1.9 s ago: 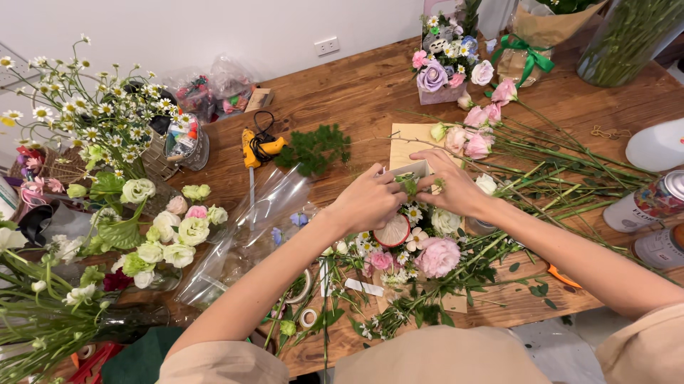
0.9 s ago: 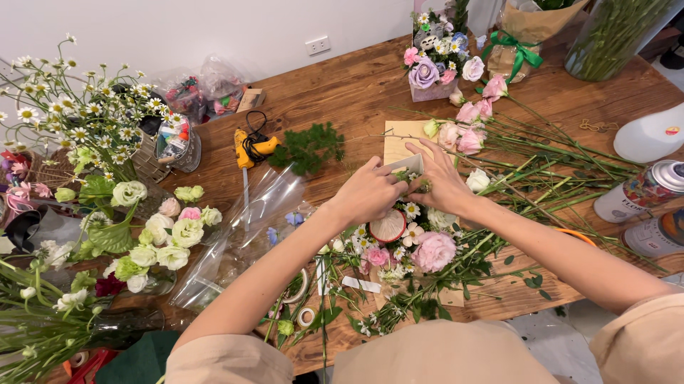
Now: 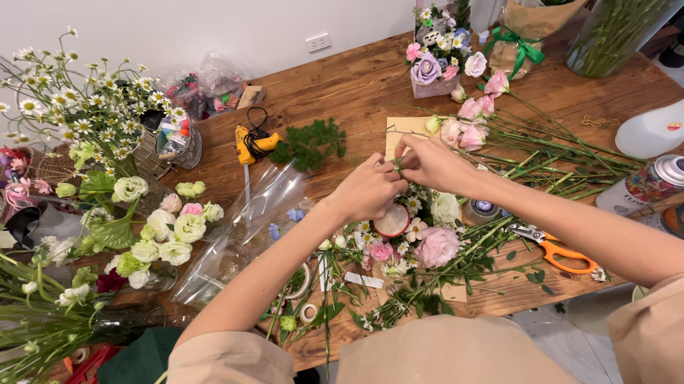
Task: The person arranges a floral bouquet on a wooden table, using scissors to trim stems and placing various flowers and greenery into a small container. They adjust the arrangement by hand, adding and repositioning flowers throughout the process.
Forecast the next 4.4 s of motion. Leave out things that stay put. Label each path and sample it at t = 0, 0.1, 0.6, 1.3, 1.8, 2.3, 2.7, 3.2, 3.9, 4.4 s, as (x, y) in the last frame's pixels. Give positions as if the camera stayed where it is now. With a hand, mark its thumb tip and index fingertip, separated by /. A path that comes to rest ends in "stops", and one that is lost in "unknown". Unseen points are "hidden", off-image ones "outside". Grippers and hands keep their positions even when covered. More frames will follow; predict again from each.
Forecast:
right hand: (404, 177)/(396, 159) (405, 178)/(401, 164) (400, 189)/(397, 185) (404, 188)/(404, 185) (407, 189)/(409, 189) (398, 192)/(403, 192) (404, 194)/(407, 194) (397, 200)/(398, 193) (391, 203)/(394, 192) (428, 208)/(429, 198)

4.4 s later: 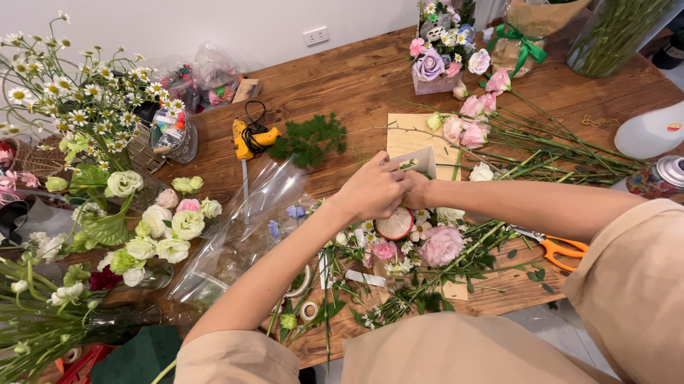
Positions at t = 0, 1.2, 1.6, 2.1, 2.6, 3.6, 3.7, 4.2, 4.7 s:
right hand: (434, 205)/(435, 195) (465, 251)/(463, 241) (408, 202)/(407, 195) (418, 200)/(416, 192) (415, 202)/(418, 195) (415, 192)/(417, 189) (419, 189)/(422, 186) (425, 185)/(429, 186) (416, 196)/(420, 191)

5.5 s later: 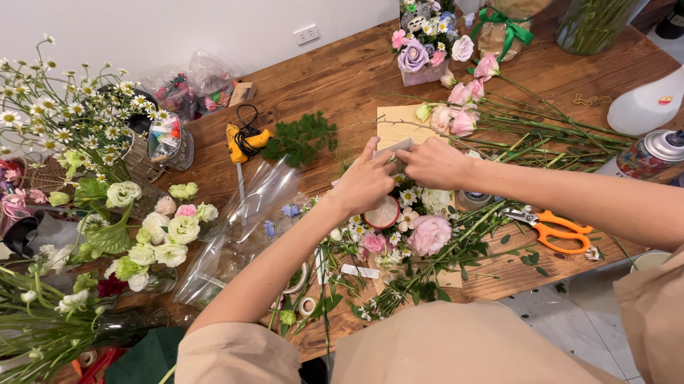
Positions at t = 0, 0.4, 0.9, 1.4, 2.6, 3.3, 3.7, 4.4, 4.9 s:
left hand: (385, 189)/(388, 185) (397, 185)/(401, 179) (377, 159)/(378, 158) (374, 164)/(376, 165) (370, 177)/(375, 175) (392, 154)/(398, 147) (327, 169)/(336, 163) (423, 237)/(426, 222) (457, 238)/(439, 208)
right hand: (417, 172)/(419, 170) (404, 167)/(399, 162) (419, 184)/(423, 177) (416, 175)/(422, 175) (402, 174)/(408, 165) (458, 171)/(449, 167) (424, 187)/(422, 184) (470, 191)/(462, 185) (476, 244)/(469, 241)

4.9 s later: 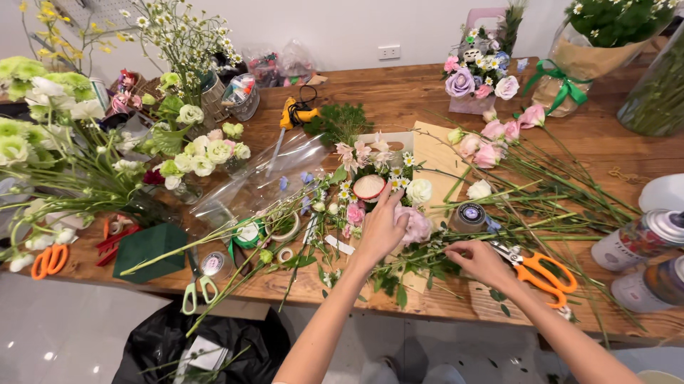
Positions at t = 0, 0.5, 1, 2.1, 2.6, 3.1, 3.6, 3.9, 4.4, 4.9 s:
left hand: (410, 220)/(408, 193) (416, 197)/(405, 174) (419, 182)/(411, 166) (397, 128)/(403, 132) (405, 135)/(408, 123) (400, 123)/(404, 118) (390, 138)/(397, 136) (382, 139)/(387, 140) (376, 144)/(383, 147) (376, 152)/(381, 158)
right hand: (446, 256)/(441, 253) (452, 256)/(446, 255) (448, 262)/(444, 261) (448, 263)/(444, 262) (448, 263)/(442, 264) (456, 241)/(453, 242) (407, 147)/(404, 141) (396, 156)/(393, 146) (399, 146)/(404, 143) (389, 145)/(391, 143)

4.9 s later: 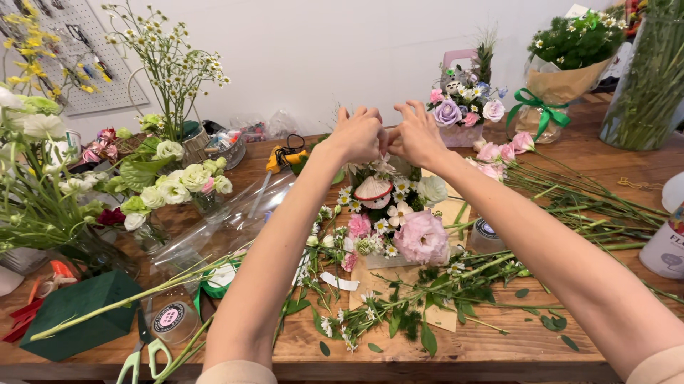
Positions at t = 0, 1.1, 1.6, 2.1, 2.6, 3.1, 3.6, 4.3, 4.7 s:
left hand: (376, 152)/(382, 156) (362, 130)/(373, 113) (307, 249)/(310, 234) (304, 228)/(307, 223) (326, 259)/(327, 254) (347, 258)/(344, 249) (316, 256)/(309, 251) (402, 205)/(407, 196) (395, 199)/(397, 192)
right hand: (388, 151)/(390, 149) (438, 139)/(434, 135) (506, 260)/(503, 246) (495, 275)/(498, 258) (491, 278)/(495, 260) (495, 283)/(501, 263) (489, 281)/(494, 262) stops

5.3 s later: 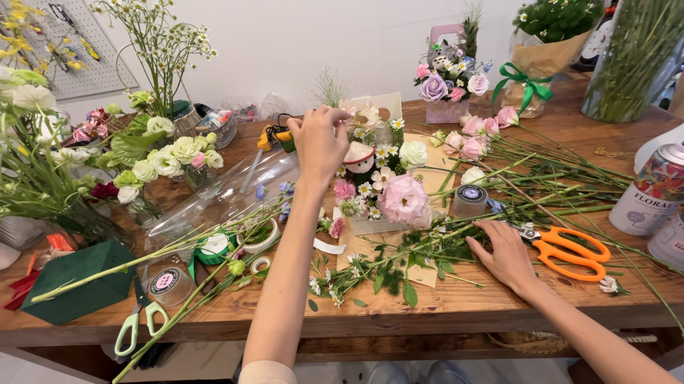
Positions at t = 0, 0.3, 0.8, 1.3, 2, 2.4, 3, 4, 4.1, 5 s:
left hand: (342, 125)/(351, 123) (374, 136)/(374, 128) (350, 134)/(349, 136) (347, 116)/(346, 121) (353, 109)/(356, 112) (364, 120)/(370, 129) (387, 106)/(388, 111) (381, 120)/(385, 110) (380, 120)/(383, 109) (382, 111)/(385, 103)

